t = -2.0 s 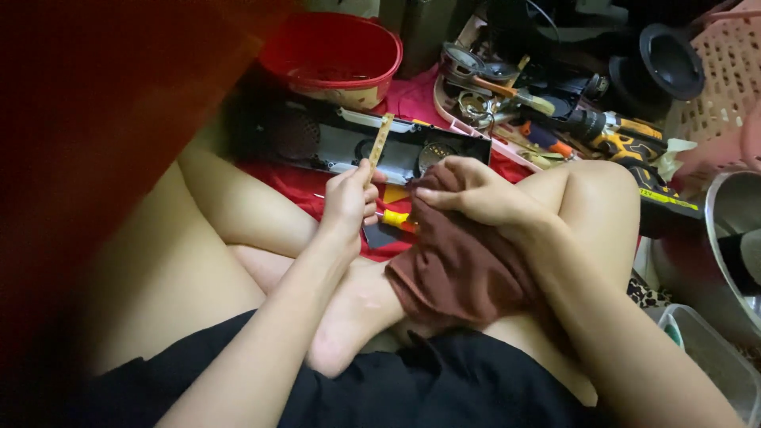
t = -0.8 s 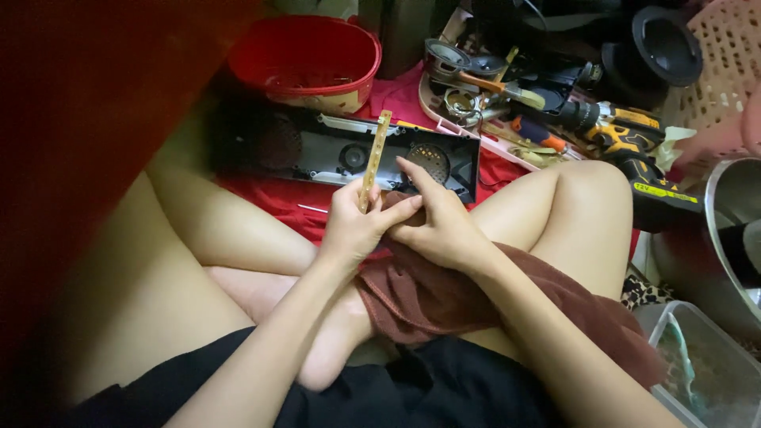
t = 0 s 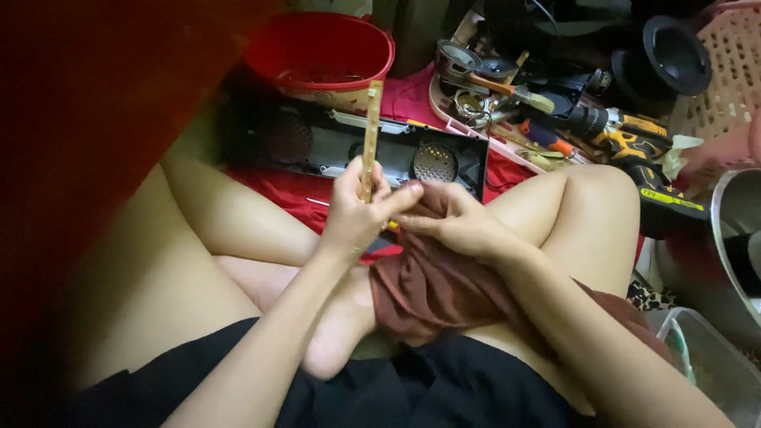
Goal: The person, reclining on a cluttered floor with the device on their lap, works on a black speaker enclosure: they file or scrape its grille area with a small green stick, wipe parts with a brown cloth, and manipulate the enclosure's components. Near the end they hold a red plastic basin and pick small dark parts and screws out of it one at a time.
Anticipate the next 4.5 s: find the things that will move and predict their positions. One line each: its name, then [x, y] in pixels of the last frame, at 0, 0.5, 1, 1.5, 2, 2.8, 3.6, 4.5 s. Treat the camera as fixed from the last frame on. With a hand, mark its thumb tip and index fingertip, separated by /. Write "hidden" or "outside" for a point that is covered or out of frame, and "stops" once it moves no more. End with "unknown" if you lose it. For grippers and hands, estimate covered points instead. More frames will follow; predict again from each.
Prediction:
narrow green and tan circuit board: [370, 140] [399, 172] [403, 181] [402, 185] [391, 191] [385, 189] [397, 186] [393, 176]
brown cloth: [464, 285] [456, 283] [457, 279] [456, 282] [452, 294] [443, 289] [442, 292] [434, 289]
left hand: [418, 185]/[377, 182] [387, 178]/[387, 207] [384, 178]/[391, 213] [385, 185]/[381, 216] [377, 187]/[369, 209] [377, 186]/[362, 204] [388, 176]/[377, 216] [389, 175]/[374, 214]
right hand: [390, 224]/[389, 204] [400, 204]/[409, 192] [403, 208]/[402, 195] [415, 209]/[411, 188] [406, 208]/[415, 198] [402, 204]/[415, 192] [390, 212]/[405, 198] [386, 211]/[399, 200]

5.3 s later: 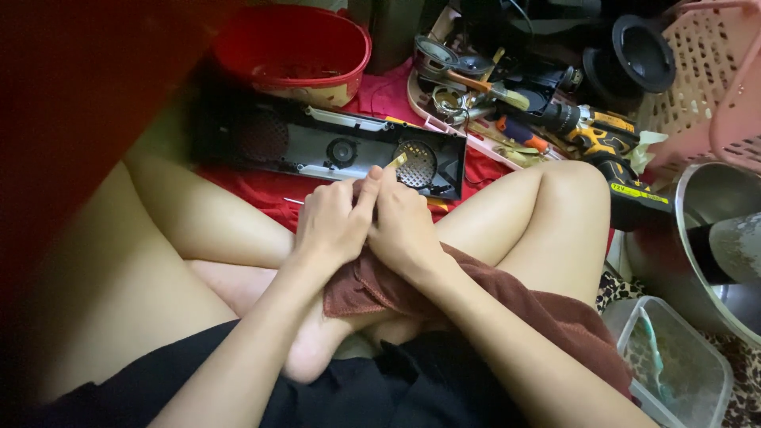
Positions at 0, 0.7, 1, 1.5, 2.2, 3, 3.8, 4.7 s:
narrow green and tan circuit board: [386, 171] [383, 173] [380, 185] [349, 147] [337, 142] [340, 141] [352, 133] [350, 132]
left hand: [380, 173]/[367, 209] [374, 166]/[364, 206] [374, 169]/[365, 211] [360, 173]/[371, 180] [344, 162]/[359, 169] [346, 163]/[361, 168] [350, 160]/[363, 157] [352, 157]/[364, 161]
right hand: [358, 202]/[379, 192] [379, 205]/[391, 186] [390, 194]/[404, 179] [372, 208]/[384, 194] [358, 206]/[384, 198] [365, 202]/[385, 211] [359, 199]/[387, 168] [351, 202]/[375, 202]

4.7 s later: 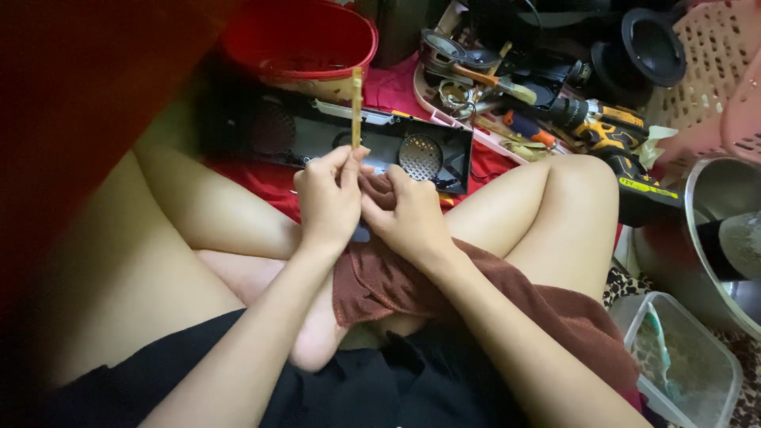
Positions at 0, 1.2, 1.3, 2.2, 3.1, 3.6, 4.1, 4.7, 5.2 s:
narrow green and tan circuit board: [357, 124] [354, 115] [354, 116] [349, 115] [372, 133] [378, 137] [388, 153] [384, 164] [379, 156]
left hand: [359, 149]/[371, 154] [355, 143]/[369, 146] [353, 144]/[367, 146] [347, 141]/[361, 145] [368, 154]/[376, 160] [370, 160]/[383, 165] [365, 161]/[378, 175] [370, 147]/[368, 184] [366, 148]/[364, 178]
right hand: [357, 195]/[381, 195] [363, 196]/[385, 197] [364, 197]/[387, 197] [362, 196]/[385, 192] [366, 190]/[389, 192] [366, 196]/[388, 194] [376, 186]/[394, 186] [387, 175]/[400, 177] [388, 169]/[401, 174]

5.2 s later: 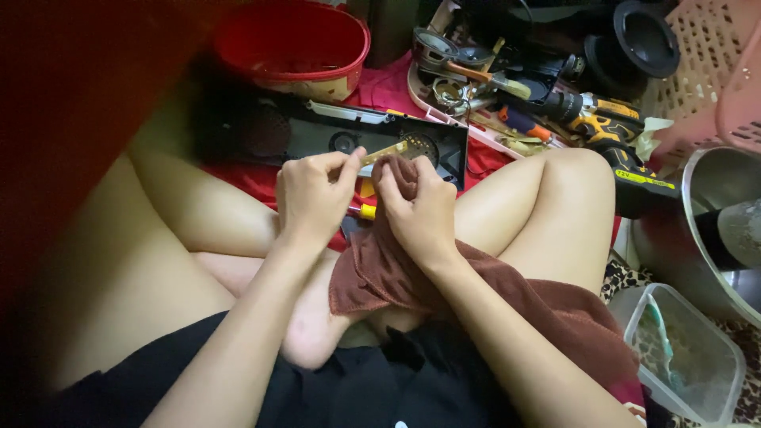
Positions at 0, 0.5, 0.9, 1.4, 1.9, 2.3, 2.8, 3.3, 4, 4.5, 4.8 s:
narrow green and tan circuit board: [370, 158] [357, 161] [328, 139] [374, 141] [390, 138] [388, 143] [383, 158] [405, 155] [366, 133] [326, 165] [327, 168]
brown cloth: [421, 277] [423, 267] [412, 287] [402, 303] stops
left hand: [356, 151]/[355, 181] [347, 156]/[345, 172] [313, 136]/[319, 153] [354, 155]/[365, 162] [361, 155]/[370, 152] [364, 162]/[367, 149] [377, 170]/[381, 159] [385, 186]/[389, 163] [294, 183]/[273, 161] [296, 190]/[274, 152] [294, 196]/[273, 151]
right hand: [379, 171]/[393, 175] [408, 164]/[416, 175] [379, 201]/[361, 210] [376, 214]/[358, 200] [403, 170]/[390, 175] [394, 173]/[385, 172] [391, 140]/[377, 166] [407, 141]/[406, 151] [365, 157]/[374, 141] [325, 169]/[330, 164] [322, 175]/[332, 169]

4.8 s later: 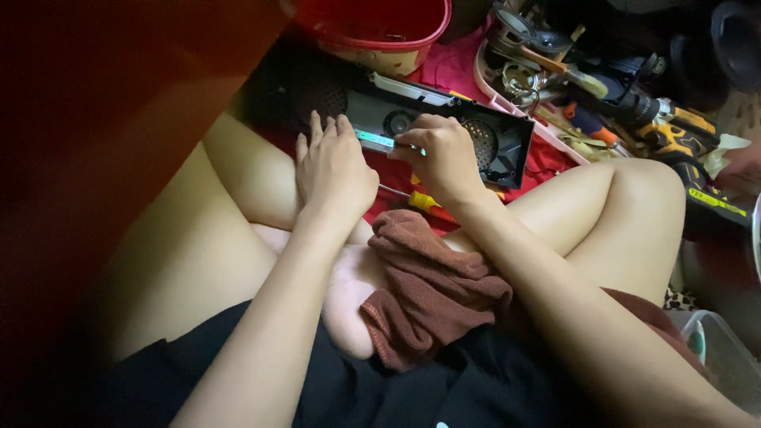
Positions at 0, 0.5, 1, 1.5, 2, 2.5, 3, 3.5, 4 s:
narrow green and tan circuit board: [392, 144] [393, 145] [392, 145] [376, 139] [399, 145] [398, 144] [405, 143] [404, 149] [382, 139]
left hand: [354, 169]/[337, 119] [355, 169]/[343, 114] [355, 178]/[347, 124] [350, 150]/[313, 102] [349, 151]/[315, 109] [349, 152]/[317, 110] [355, 149]/[319, 111] [355, 153]/[321, 114] [370, 152]/[343, 110]
right hand: [387, 150]/[397, 145] [387, 152]/[396, 146] [374, 155]/[381, 133] [370, 139]/[367, 135] [356, 140]/[353, 121] [351, 135]/[354, 127] [360, 130]/[359, 122] [355, 137]/[357, 127] [376, 148]/[378, 114]

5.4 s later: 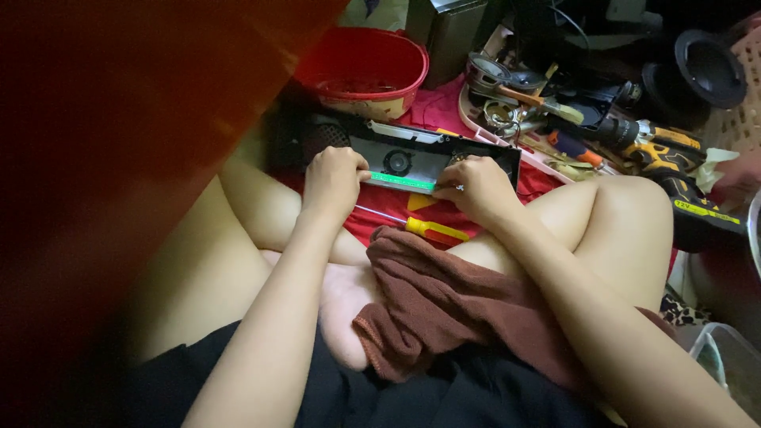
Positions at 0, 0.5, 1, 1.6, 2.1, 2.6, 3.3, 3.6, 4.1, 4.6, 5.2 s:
left hand: [362, 173]/[366, 173] [367, 177]/[367, 171] [371, 177]/[368, 174] [369, 177]/[368, 175] [368, 176]/[366, 174] [370, 177]/[367, 175] [434, 218]/[417, 178] [430, 227]/[415, 180] [416, 226]/[413, 181] [412, 222]/[415, 181] [415, 230]/[417, 181]
right hand: [439, 194]/[440, 190] [439, 186]/[440, 188] [435, 188]/[439, 190] [427, 184]/[437, 175] [432, 189]/[448, 182] [429, 189]/[444, 183] [431, 190]/[446, 184] [431, 191]/[445, 184] [420, 227]/[447, 184] [423, 232]/[446, 188] [421, 239]/[446, 192]

